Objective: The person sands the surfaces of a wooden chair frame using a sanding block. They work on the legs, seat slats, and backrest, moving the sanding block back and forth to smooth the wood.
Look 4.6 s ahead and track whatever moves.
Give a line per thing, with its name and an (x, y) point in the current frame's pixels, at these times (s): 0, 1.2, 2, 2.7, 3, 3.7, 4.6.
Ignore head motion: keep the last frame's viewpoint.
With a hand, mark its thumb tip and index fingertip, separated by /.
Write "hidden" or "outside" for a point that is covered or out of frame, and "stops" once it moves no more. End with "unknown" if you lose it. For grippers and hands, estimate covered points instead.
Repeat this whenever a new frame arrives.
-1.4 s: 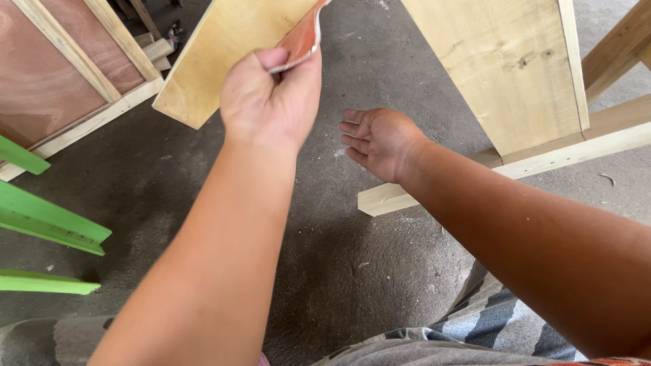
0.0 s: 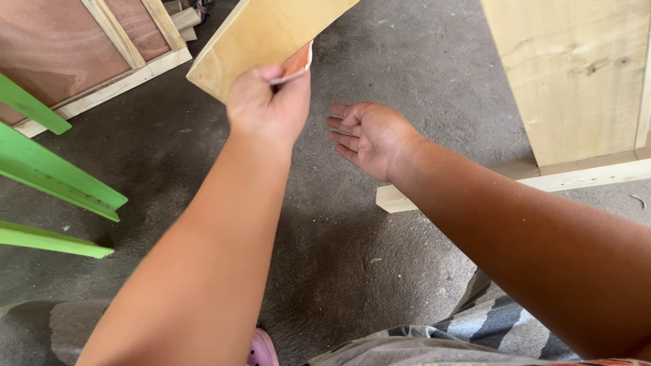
orange folded sandpaper: (296, 63) (242, 101) (209, 90) (276, 7) outside outside outside
left hand: (276, 61)/(268, 31) (227, 101)/(219, 80) (221, 74)/(219, 77) (281, 65)/(308, 17) (401, 23)/outside (333, 28)/outside outside
right hand: (346, 123)/(334, 111) (351, 131)/(336, 118) (347, 140)/(333, 125) (371, 111)/(352, 111) (432, 28)/(388, 33) outside (483, 5)/(424, 1)

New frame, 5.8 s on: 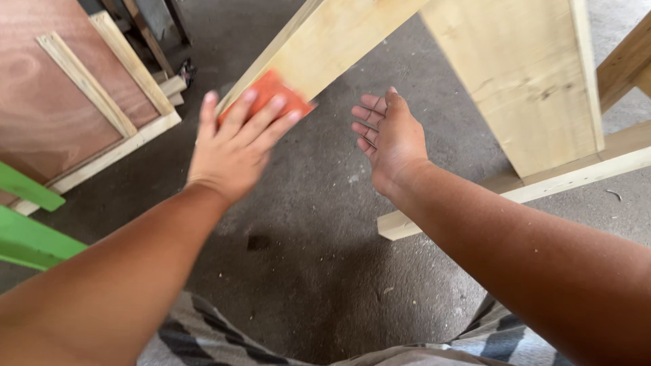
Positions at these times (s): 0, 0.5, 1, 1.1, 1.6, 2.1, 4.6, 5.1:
orange folded sandpaper: (267, 105) (277, 95) (279, 92) (248, 130) (269, 161) (255, 135) hidden hidden
left hand: (266, 140)/(307, 103) (253, 134)/(305, 106) (257, 126)/(311, 96) (231, 171)/(280, 133) (242, 155)/(250, 162) (214, 129)/(239, 135) outside outside
right hand: (393, 95)/(361, 100) (369, 110)/(337, 119) (360, 113)/(334, 119) (347, 124)/(334, 124) (286, 155)/(287, 153) (273, 133)/(250, 134) unknown

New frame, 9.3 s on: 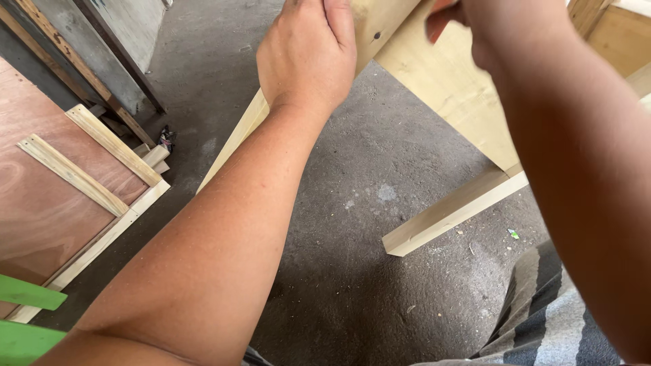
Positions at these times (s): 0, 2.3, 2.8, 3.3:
orange folded sandpaper: (437, 20) hidden hidden outside
left hand: outside/(326, 21) outside/(331, 32) outside unknown

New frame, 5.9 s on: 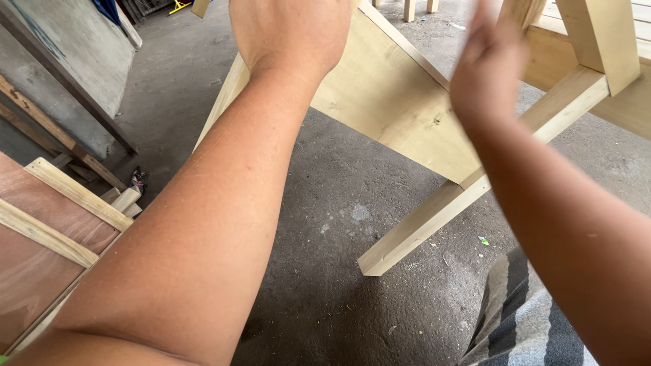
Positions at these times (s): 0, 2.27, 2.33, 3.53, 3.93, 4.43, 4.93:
orange folded sandpaper: hidden hidden hidden outside (519, 20) (509, 37) (528, 12)
right hand: (483, 9)/(469, 8) outside outside outside outside (570, 26)/(544, 19) (547, 26)/(521, 6)

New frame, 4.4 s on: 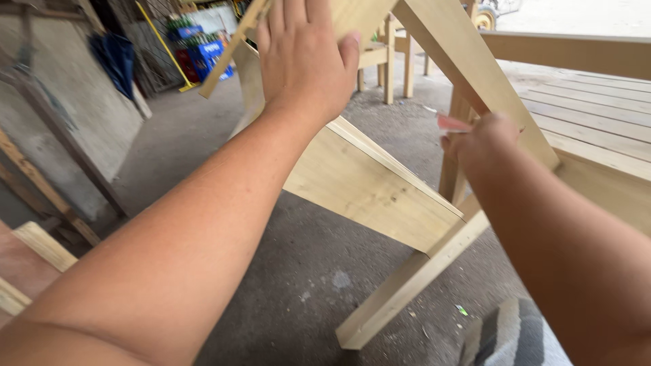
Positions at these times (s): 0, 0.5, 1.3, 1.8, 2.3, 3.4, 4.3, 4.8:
orange folded sandpaper: (454, 124) (455, 115) (377, 134) (372, 136) (425, 146) (440, 132) (397, 92) (436, 120)
left hand: (357, 31)/outside (484, 130)/(444, 96) (368, 122)/(376, 120) (344, 121)/(343, 123) (408, 139)/(399, 139) (434, 128)/(420, 122) (398, 88)/(377, 78) (427, 118)/(414, 109)
right hand: (500, 120)/(481, 111) (469, 127)/(451, 109) (469, 105)/(458, 108) (470, 95)/(458, 104) (497, 84)/(488, 92) (490, 85)/(479, 97) (493, 92)/(487, 101) (498, 84)/(487, 94)

